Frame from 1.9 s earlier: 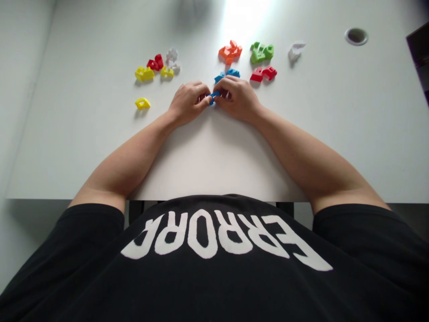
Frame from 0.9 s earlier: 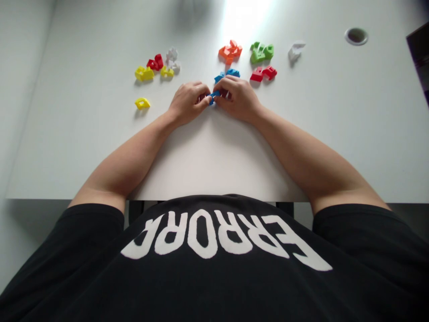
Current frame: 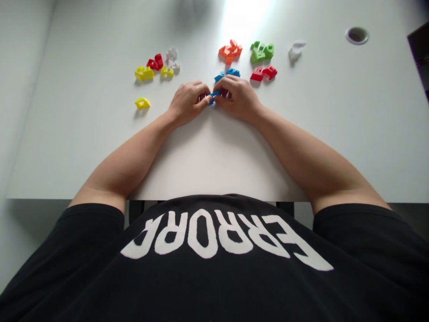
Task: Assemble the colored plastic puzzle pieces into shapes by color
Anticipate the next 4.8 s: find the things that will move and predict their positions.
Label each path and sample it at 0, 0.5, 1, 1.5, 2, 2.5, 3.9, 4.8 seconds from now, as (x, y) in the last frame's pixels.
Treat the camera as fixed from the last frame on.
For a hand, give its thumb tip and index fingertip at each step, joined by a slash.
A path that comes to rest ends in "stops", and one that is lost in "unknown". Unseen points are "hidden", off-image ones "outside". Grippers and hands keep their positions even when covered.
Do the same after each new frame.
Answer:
right hand: (209, 99)/(215, 96) (215, 99)/(215, 97) (217, 98)/(215, 97) (217, 98)/(215, 97) (217, 98)/(215, 97) (213, 99)/(215, 98) (214, 99)/(215, 97) (218, 98)/(215, 96)

